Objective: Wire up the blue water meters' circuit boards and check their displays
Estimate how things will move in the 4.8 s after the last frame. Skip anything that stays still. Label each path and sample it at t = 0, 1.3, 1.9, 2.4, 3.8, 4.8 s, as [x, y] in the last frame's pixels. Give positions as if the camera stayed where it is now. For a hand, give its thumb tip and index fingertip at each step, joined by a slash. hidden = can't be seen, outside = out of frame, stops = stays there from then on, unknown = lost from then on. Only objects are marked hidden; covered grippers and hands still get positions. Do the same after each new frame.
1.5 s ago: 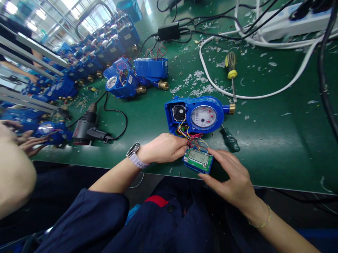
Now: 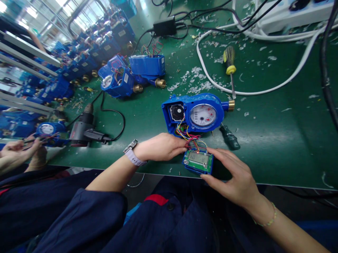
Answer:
left hand: [186, 150]/[183, 153] [186, 150]/[184, 153] [184, 150]/[184, 148] [185, 147]/[179, 156] [192, 148]/[190, 148] [194, 152]/[202, 142]
right hand: [203, 171]/[205, 150] [205, 169]/[206, 149] [212, 166]/[210, 148] [210, 169]/[209, 148] [205, 171]/[208, 147] [205, 172]/[208, 147]

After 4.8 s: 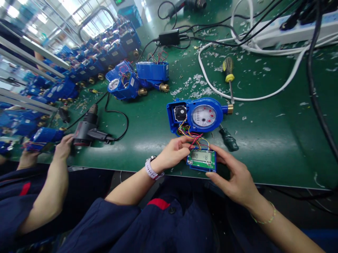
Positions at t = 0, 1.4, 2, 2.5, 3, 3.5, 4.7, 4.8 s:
blue water meter with white dial: [196, 116] [196, 116] [199, 117] [201, 115] [190, 114] [183, 115] [185, 116] [185, 116]
LCD circuit board in blue tray: [202, 160] [205, 159] [204, 156] [220, 142] [188, 96] [174, 96] [175, 99] [176, 99]
left hand: [195, 152]/[203, 143] [179, 140]/[184, 136] [173, 109]/[179, 96] [172, 105]/[179, 99] [167, 98]/[176, 100] [162, 102]/[173, 105] unknown
right hand: [206, 171]/[209, 147] [211, 166]/[212, 145] [210, 165]/[213, 144] [227, 149]/[230, 123] [193, 80]/[190, 67] [171, 94]/[188, 89] [179, 107]/[179, 105] [182, 107]/[182, 106]

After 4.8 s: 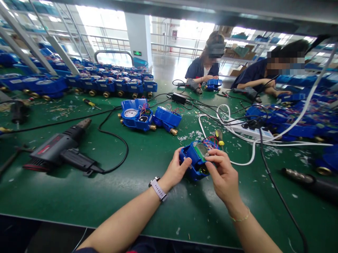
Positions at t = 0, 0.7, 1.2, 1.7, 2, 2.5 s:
blue water meter with white dial: [197, 165] [199, 162] [203, 162] [201, 182] [198, 188] [198, 188]
LCD circuit board in blue tray: [201, 153] [195, 153] [193, 152] [194, 156] [195, 160] [197, 160]
left hand: [190, 158]/[187, 148] [193, 159]/[184, 145] [186, 155]/[187, 143] [183, 150]/[186, 147] [181, 148]/[186, 148] [186, 162]/[191, 158]
right hand: [207, 161]/[205, 160] [213, 156]/[208, 149] [213, 148]/[207, 148] [212, 168]/[202, 163] [208, 180]/[198, 175] [208, 184]/[195, 176]

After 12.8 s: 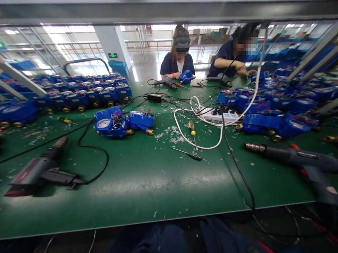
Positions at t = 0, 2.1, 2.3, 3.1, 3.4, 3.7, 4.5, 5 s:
blue water meter with white dial: [112, 126] [117, 130] [120, 133] [143, 152] [150, 153] [151, 151] [153, 153] [154, 152]
LCD circuit board in blue tray: hidden hidden hidden [138, 140] [144, 140] [146, 138] stops

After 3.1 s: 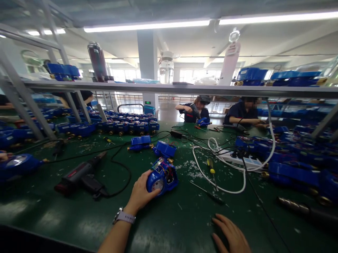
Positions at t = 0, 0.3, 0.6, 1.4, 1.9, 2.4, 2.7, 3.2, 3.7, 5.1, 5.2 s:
blue water meter with white dial: [162, 180] [167, 182] [168, 180] [171, 184] [172, 183] [173, 183] [172, 183] stops
LCD circuit board in blue tray: [160, 166] [165, 167] [167, 166] [168, 165] [169, 165] [171, 166] [177, 170] [192, 185] [193, 189] [176, 208] [176, 209]
left hand: [157, 189]/[152, 172] [164, 193]/[158, 174] [165, 189]/[159, 170] [159, 176]/[156, 168] [166, 172]/[161, 163] [167, 175]/[161, 164] [171, 181]/[168, 165] [179, 193]/[175, 169] [170, 179]/[167, 169] [167, 175]/[166, 169] [167, 176]/[166, 169]

